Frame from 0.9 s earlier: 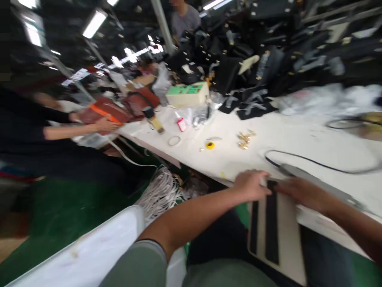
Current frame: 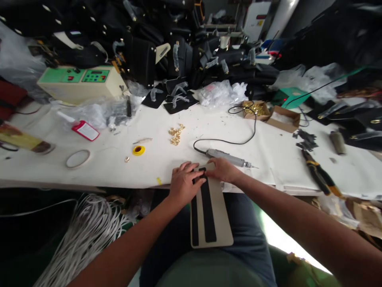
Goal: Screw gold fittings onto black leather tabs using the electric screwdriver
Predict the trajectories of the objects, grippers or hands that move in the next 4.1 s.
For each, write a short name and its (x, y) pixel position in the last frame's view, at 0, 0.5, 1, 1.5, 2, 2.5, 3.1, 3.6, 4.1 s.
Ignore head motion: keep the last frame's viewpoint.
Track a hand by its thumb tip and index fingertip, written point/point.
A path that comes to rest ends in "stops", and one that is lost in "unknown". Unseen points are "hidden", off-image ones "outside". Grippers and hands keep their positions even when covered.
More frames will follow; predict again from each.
beige and black leather panel with stripes: (209, 207) (207, 204) (206, 190) stops
right hand: (206, 174)/(207, 168) (235, 159)/(234, 158) (286, 136)/(285, 135) (278, 140)/(276, 142) (285, 133)/(282, 135) (281, 134)/(280, 136) (276, 135)/(278, 140) (282, 132)/(281, 133) (292, 136)/(289, 139)

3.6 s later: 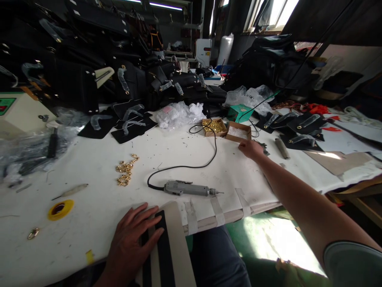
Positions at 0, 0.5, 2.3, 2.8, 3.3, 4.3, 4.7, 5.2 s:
beige and black leather panel with stripes: (167, 250) (167, 252) (168, 263) (171, 256) (164, 265) (169, 258) stops
left hand: (160, 229)/(160, 218) (161, 229)/(160, 217) (159, 232)/(161, 222) (168, 241)/(165, 225) (157, 231)/(161, 221) (160, 228)/(161, 218) stops
right hand: (240, 148)/(240, 149) (248, 151)/(247, 153) unknown

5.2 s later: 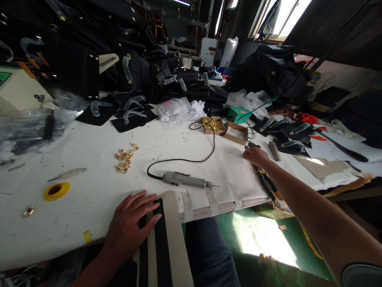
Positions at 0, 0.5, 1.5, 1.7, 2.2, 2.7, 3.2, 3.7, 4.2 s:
beige and black leather panel with stripes: (164, 241) (163, 240) (166, 256) (166, 255) (166, 256) stops
right hand: (245, 157)/(245, 157) (233, 151)/(234, 153) (232, 153)/(233, 155) (230, 156)/(233, 156) unknown

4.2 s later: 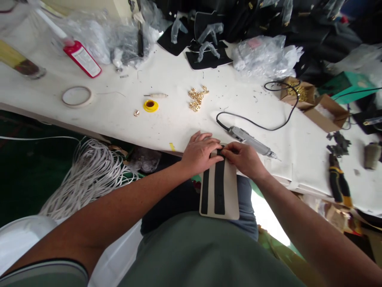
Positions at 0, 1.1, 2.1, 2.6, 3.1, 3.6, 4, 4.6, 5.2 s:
beige and black leather panel with stripes: (220, 183) (220, 182) (219, 182) (218, 183) (218, 185) (216, 180) (220, 180) (243, 187) (182, 208)
grey electric screwdriver: (251, 141) (285, 128) (270, 129) (264, 130) (255, 124) (250, 119) (256, 138) stops
left hand: (222, 157)/(222, 149) (222, 158)/(221, 150) (222, 158)/(221, 150) (222, 158)/(222, 150) (221, 159)/(220, 150) (220, 161)/(219, 151) (221, 158)/(220, 149) (211, 163)/(208, 142) (182, 200)/(179, 197)
right hand: (223, 149)/(224, 154) (248, 125)/(251, 135) unknown

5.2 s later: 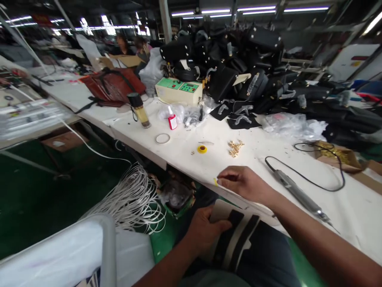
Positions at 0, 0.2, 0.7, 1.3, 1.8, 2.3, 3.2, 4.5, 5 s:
beige and black leather panel with stripes: (232, 235) (220, 229) (212, 215) (255, 243) (291, 263) (286, 256) (286, 249) (250, 223) (248, 224)
gold ring fitting: (193, 152) (193, 152) (198, 154) (254, 224) (288, 246) (282, 241) (283, 241) hidden hidden
left hand: (233, 225)/(227, 225) (219, 222)/(216, 223) (209, 212)/(206, 211) (241, 231)/(249, 230) (271, 248)/(285, 249) (271, 246)/(282, 245) (265, 242)/(282, 240) (268, 203)/(264, 198) (263, 201)/(258, 192)
right hand: (218, 182)/(218, 185) (199, 158)/(195, 157) (196, 157)/(196, 158) (257, 225)/(254, 226) (300, 253)/(289, 251) (295, 251)/(290, 248) (294, 257)/(291, 244) (271, 199)/(280, 204) (266, 197)/(268, 203)

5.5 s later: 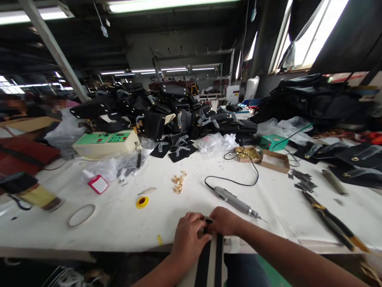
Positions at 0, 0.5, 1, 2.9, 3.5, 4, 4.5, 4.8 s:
beige and black leather panel with stripes: (208, 259) (202, 273) (206, 263) (209, 284) outside stops
right hand: (212, 232)/(213, 234) (218, 220)/(220, 213) (291, 200)/(290, 201) (266, 184)/(267, 185) (211, 230)/(213, 233) stops

